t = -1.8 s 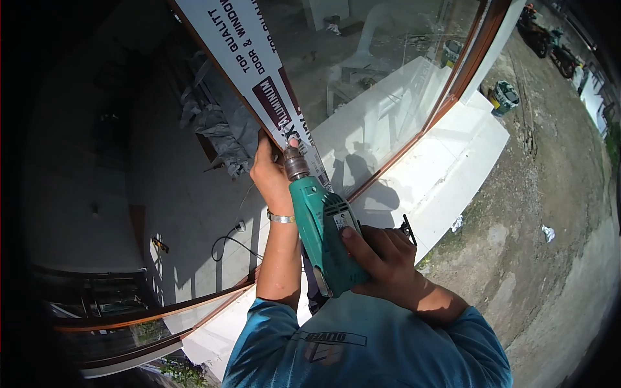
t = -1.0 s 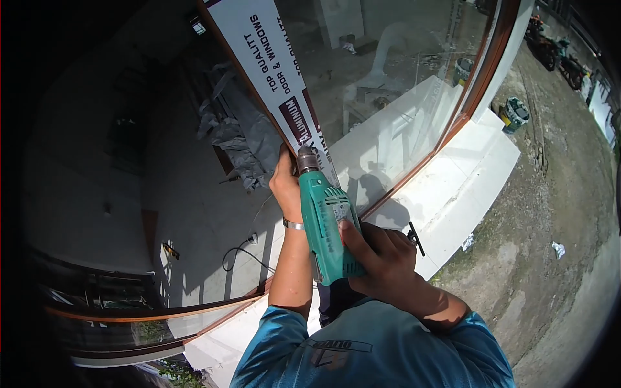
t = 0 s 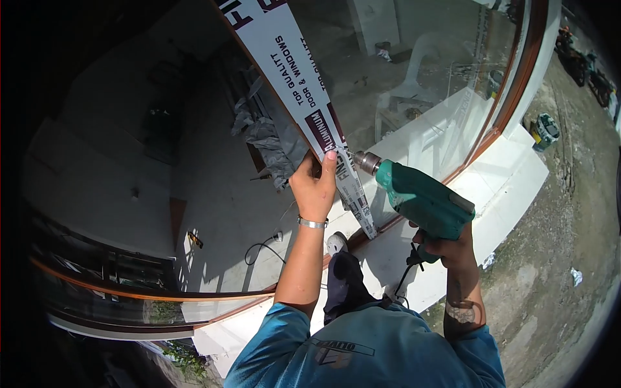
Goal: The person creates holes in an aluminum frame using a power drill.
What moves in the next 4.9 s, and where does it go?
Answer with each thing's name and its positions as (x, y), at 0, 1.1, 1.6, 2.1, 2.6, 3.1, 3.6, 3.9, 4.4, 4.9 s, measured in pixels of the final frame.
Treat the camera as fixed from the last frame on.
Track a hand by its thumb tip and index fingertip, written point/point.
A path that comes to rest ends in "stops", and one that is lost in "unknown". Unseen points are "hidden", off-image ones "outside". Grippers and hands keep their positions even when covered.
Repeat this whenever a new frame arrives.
green corded power drill: (423, 201) (387, 227) (376, 229) (359, 237) (352, 241) (347, 232) (416, 168) (388, 210) (419, 145) (406, 200)
right hand: (428, 247)/(427, 199) (393, 264)/(412, 216) (385, 269)/(398, 220) (377, 271)/(383, 233) (370, 279)/(363, 248) (370, 271)/(367, 230) (439, 210)/(419, 179) (405, 249)/(413, 200) (456, 176)/(425, 142) (422, 240)/(426, 190)

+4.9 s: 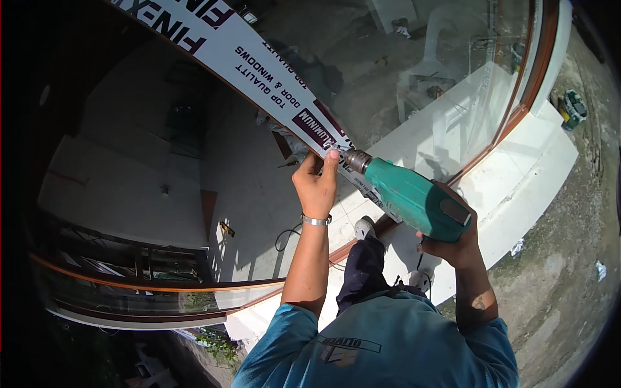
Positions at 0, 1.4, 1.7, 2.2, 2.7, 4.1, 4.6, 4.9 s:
green corded power drill: (411, 198) (422, 157) (369, 222) (312, 219) (351, 230) (417, 160) (452, 223) (415, 237)
left hand: (333, 150)/(330, 152) (337, 150)/(333, 150) (337, 153)/(333, 151) (341, 165)/(336, 144) (340, 164)/(329, 144) (338, 157)/(332, 154) (342, 157)/(336, 152) (362, 185)/(349, 167)
right hand: (428, 241)/(433, 186) (451, 203)/(433, 151) (369, 269)/(395, 214) (293, 250)/(313, 235) (336, 274)/(375, 234) (436, 215)/(433, 167) (432, 259)/(446, 226) (403, 272)/(429, 238)

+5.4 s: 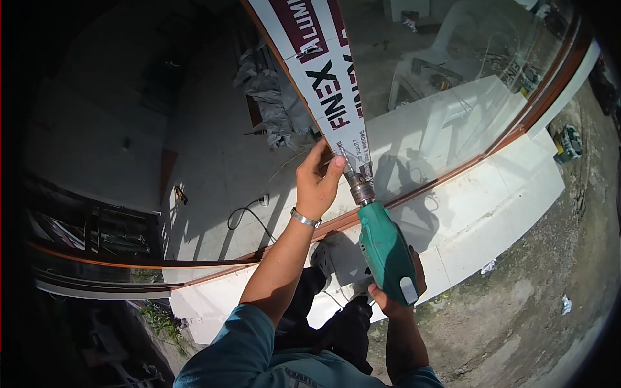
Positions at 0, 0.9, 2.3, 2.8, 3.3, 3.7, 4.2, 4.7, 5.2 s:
green corded power drill: (385, 247) (381, 250) (363, 242) (379, 255) (393, 253) (391, 249) (389, 247) (370, 253) (362, 251)
right hand: (373, 282)/(409, 250) (369, 277)/(399, 255) (350, 294)/(379, 246) (365, 290)/(403, 259) (375, 287)/(415, 251) (374, 284)/(413, 248) (381, 280)/(414, 245) (362, 291)/(396, 252) (357, 287)/(384, 255)

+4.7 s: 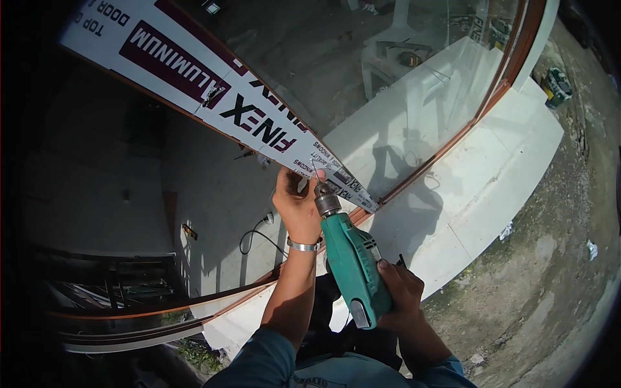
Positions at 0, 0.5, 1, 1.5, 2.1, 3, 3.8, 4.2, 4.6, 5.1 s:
green corded power drill: (354, 265) (344, 266) (392, 228) (397, 235) (384, 253) (380, 255) (348, 254) (344, 256) (377, 262) (372, 259)
left hand: (320, 172)/(302, 161) (320, 172)/(298, 158) (318, 173)/(296, 158) (312, 168)/(298, 158) (308, 171)/(297, 159) (309, 171)/(296, 159) (310, 178)/(291, 160) (311, 179)/(294, 159) (308, 171)/(298, 160) (306, 171)/(299, 160)
right hand: (356, 303)/(379, 261) (349, 300)/(364, 267) (392, 280)/(404, 222) (388, 292)/(400, 234) (368, 284)/(381, 264) (362, 299)/(393, 254) (348, 293)/(373, 256) (347, 292)/(369, 251) (366, 302)/(400, 260) (362, 298)/(397, 253)

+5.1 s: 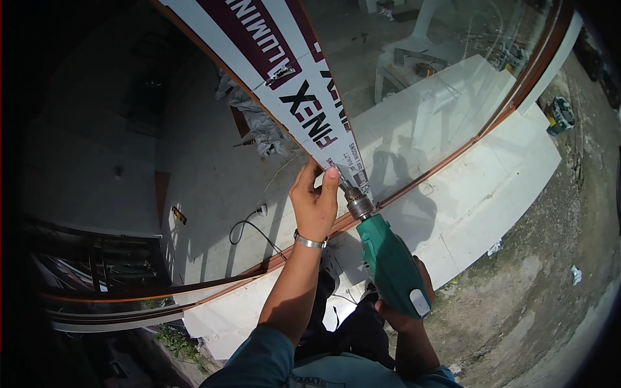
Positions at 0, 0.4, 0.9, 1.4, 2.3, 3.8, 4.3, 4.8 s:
green corded power drill: (390, 262) (369, 253) (395, 265) (390, 262) (384, 258) hidden (361, 279) (327, 257)
left hand: (335, 169)/(324, 157) (336, 178)/(321, 152) (336, 171)/(327, 157) (334, 167)/(332, 163) (360, 156)/(344, 142) (387, 152)/(369, 139) (350, 172)/(329, 155) (343, 175)/(325, 150)
right hand: (376, 299)/(414, 258) (365, 287)/(397, 250) (378, 293)/(413, 263) (380, 295)/(412, 256) (373, 309)/(407, 270) (372, 317)/(398, 289) (368, 309)/(390, 279) (321, 292)/(346, 270)

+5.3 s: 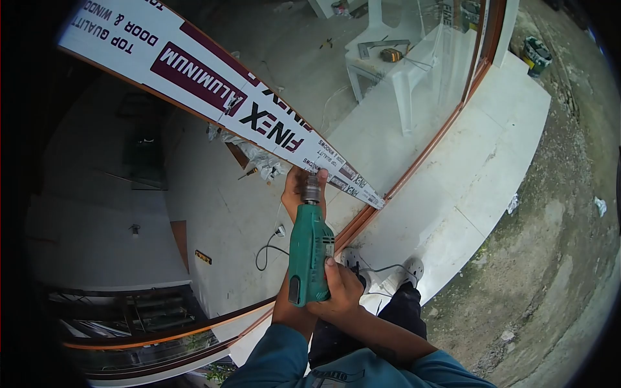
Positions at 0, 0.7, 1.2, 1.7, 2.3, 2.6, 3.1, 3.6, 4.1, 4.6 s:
green corded power drill: (310, 251) (295, 248) (366, 260) (371, 247) (367, 250) (359, 242) (376, 252) (378, 247) (377, 244) (366, 248)
left hand: (322, 171)/(306, 161) (327, 173)/(310, 161) (311, 162)/(305, 164) (312, 164)/(309, 166) (312, 167)/(308, 167) (315, 173)/(303, 161) (322, 173)/(307, 160) stops
right hand: (307, 288)/(328, 257) (278, 286)/(316, 255) (362, 296)/(388, 253) (373, 286)/(396, 238) (369, 288)/(392, 245) (359, 279)/(377, 240) (370, 281)/(401, 244) (375, 279)/(398, 238) (381, 267)/(387, 245) (374, 288)/(390, 238)

